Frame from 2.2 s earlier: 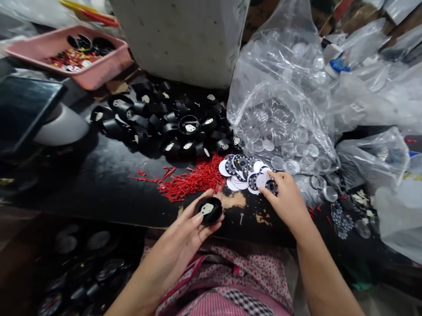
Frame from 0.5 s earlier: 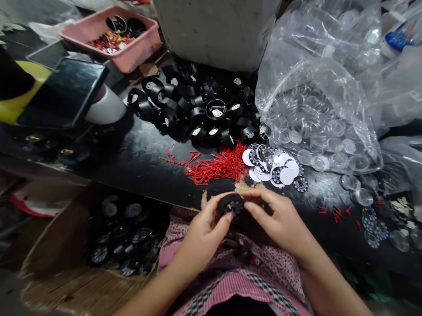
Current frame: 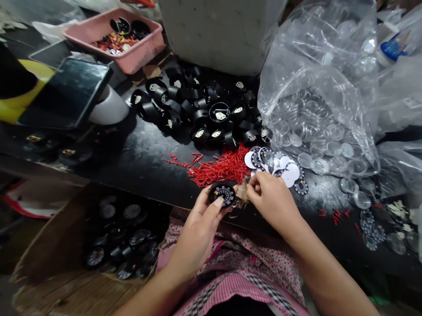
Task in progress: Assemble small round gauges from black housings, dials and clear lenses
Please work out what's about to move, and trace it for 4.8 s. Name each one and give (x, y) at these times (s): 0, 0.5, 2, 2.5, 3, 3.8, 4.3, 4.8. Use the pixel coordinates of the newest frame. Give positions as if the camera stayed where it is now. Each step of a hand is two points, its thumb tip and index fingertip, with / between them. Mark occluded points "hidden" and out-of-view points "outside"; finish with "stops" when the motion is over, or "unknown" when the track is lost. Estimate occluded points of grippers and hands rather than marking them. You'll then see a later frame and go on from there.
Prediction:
black round gauge housing: (222, 195) (214, 184) (237, 191) (246, 190) (242, 191) (243, 205) (227, 209) hidden
black printed dial disc: (223, 196) (215, 184) (239, 192) (248, 192) (244, 192) (244, 207) (227, 211) hidden
clear round lens: hidden hidden hidden hidden (317, 145) (244, 206) (227, 210) hidden
left hand: (225, 194)/(226, 184) (221, 186)/(222, 172) (239, 197)/(239, 178) unknown
right hand: (248, 185)/(248, 190) (245, 195)/(244, 200) (247, 198)/(243, 196) (257, 185)/(258, 191) (312, 143)/(312, 141) (247, 179)/(251, 200) (231, 178)/(232, 200) (219, 199)/(218, 206)

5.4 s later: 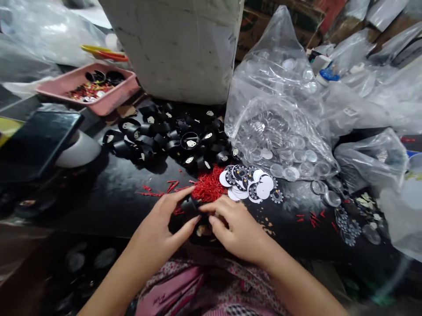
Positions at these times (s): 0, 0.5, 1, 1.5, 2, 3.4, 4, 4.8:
black round gauge housing: (190, 208) (199, 227) (203, 210) (218, 216) (193, 222) (196, 212) (208, 209) (206, 213)
black printed dial disc: hidden (266, 188) (224, 212) (222, 218) (194, 223) (197, 212) (209, 209) (207, 213)
small red gauge needle: hidden hidden hidden hidden hidden (215, 205) (210, 213) (207, 214)
left hand: (194, 215)/(189, 189) (189, 211)/(204, 206) (192, 207)/(201, 195) (219, 224)/(219, 204) (194, 226)/(194, 212) (198, 212)/(201, 201) (210, 215)/(211, 202) (209, 220)/(209, 204)
right hand: (215, 216)/(201, 209) (266, 187)/(265, 188) (230, 211)/(226, 201) (224, 208)/(231, 209) (227, 204)/(224, 208) (218, 209)/(220, 211) (214, 215)/(216, 223) (214, 221)/(214, 225)

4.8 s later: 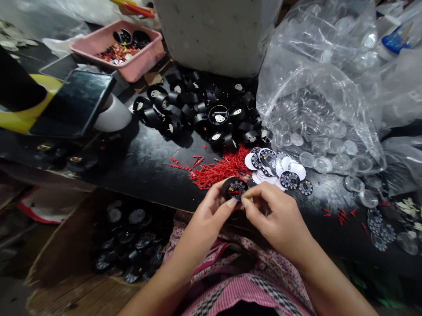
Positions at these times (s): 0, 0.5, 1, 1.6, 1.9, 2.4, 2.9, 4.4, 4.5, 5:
black round gauge housing: (235, 190) (237, 191) (245, 192) (241, 192) (251, 206) hidden hidden hidden hidden hidden
black round gauge housing: (216, 139) (216, 139) (216, 139) (216, 139) (216, 139) (216, 139) (212, 139) (240, 192) (241, 193) (236, 211)
black printed dial disc: (236, 190) (239, 194) (247, 192) (241, 193) (251, 208) hidden hidden hidden hidden hidden
black printed dial disc: hidden hidden hidden hidden hidden hidden hidden (245, 193) (246, 194) (238, 214)
small red gauge needle: (236, 192) (241, 192) (246, 192) hidden hidden hidden hidden hidden hidden hidden
clear round lens: hidden hidden (284, 139) (239, 188) (251, 207) hidden hidden hidden hidden hidden
left hand: (239, 198)/(238, 183) (239, 196)/(238, 185) (240, 196)/(240, 180) (238, 184)/(247, 181) (256, 205)/(257, 186) (162, 222)/(159, 202) (214, 143)/(204, 125) (238, 193)/(241, 179) (240, 196)/(241, 179) (240, 216)/(242, 200)
right hand: (244, 199)/(244, 204) (248, 196)/(246, 200) (287, 143)/(284, 136) (246, 199)/(236, 182) (255, 176)/(255, 195) (237, 190)/(235, 198) (250, 192)/(247, 198) (251, 186)/(252, 184) (250, 187)/(252, 185) (251, 210)/(244, 202)

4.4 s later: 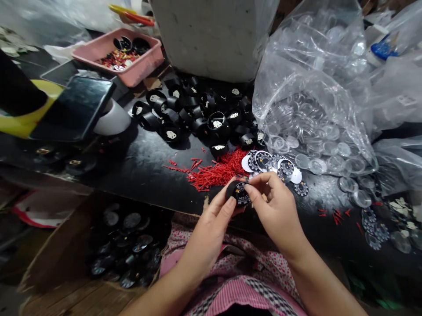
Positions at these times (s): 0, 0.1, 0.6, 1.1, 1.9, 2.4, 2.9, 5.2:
black round gauge housing: (237, 193) (238, 194) (234, 212) (216, 194) (220, 189) (234, 197) (229, 202) (252, 197)
black printed dial disc: (242, 194) (243, 195) (235, 215) (217, 194) (221, 189) (236, 196) hidden hidden
left hand: (235, 195)/(238, 181) (237, 197)/(238, 181) (237, 217)/(239, 201) (219, 194)/(223, 186) (222, 194)/(221, 178) (235, 202)/(235, 191) (230, 209)/(232, 192) unknown
right hand: (247, 188)/(249, 186) (247, 189)/(248, 187) (248, 211)/(241, 203) (243, 186)/(243, 190) (241, 200)/(241, 206) (242, 201)/(244, 211) (238, 207)/(242, 220) (258, 182)/(258, 191)

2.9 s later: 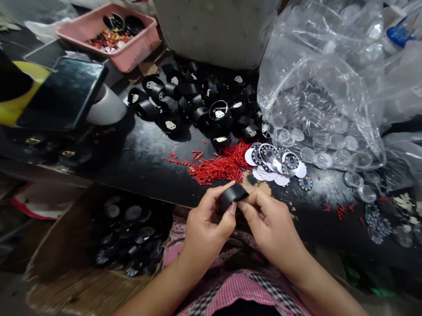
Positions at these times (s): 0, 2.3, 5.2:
black round gauge housing: (232, 197) (256, 192) hidden
right hand: (242, 201)/(246, 215) (262, 176)/(262, 185) (330, 101)/(326, 103)

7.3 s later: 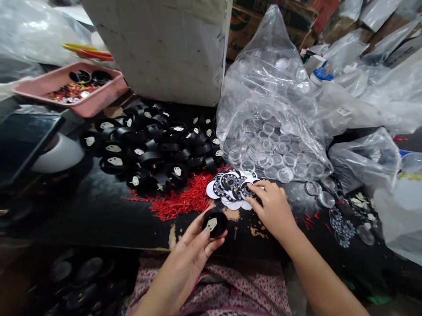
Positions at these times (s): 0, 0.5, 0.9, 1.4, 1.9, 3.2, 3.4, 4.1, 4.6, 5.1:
black round gauge housing: (214, 223) (204, 212) (208, 215) (216, 220) (184, 225) (180, 218) (206, 214) (205, 222) (209, 215) (213, 214)
black printed dial disc: (249, 190) (225, 214) (229, 214) (219, 222) (184, 225) (180, 218) (205, 213) hidden hidden (214, 215)
left hand: (209, 224)/(211, 208) (191, 209)/(210, 200) (199, 212)/(205, 199) (217, 228)/(217, 208) (183, 227)/(186, 215) (181, 217)/(183, 202) (204, 217)/(205, 203) (205, 228)/(206, 211) (206, 220)/(208, 205) (208, 217)/(214, 206)
right hand: (249, 195)/(248, 185) (233, 220)/(228, 212) (234, 209)/(229, 203) (221, 215)/(227, 216) (214, 213)/(211, 213) (212, 219)/(214, 226) (212, 220)/(212, 229) (212, 225)/(215, 238) (214, 216)/(214, 222) (219, 218)/(218, 221)

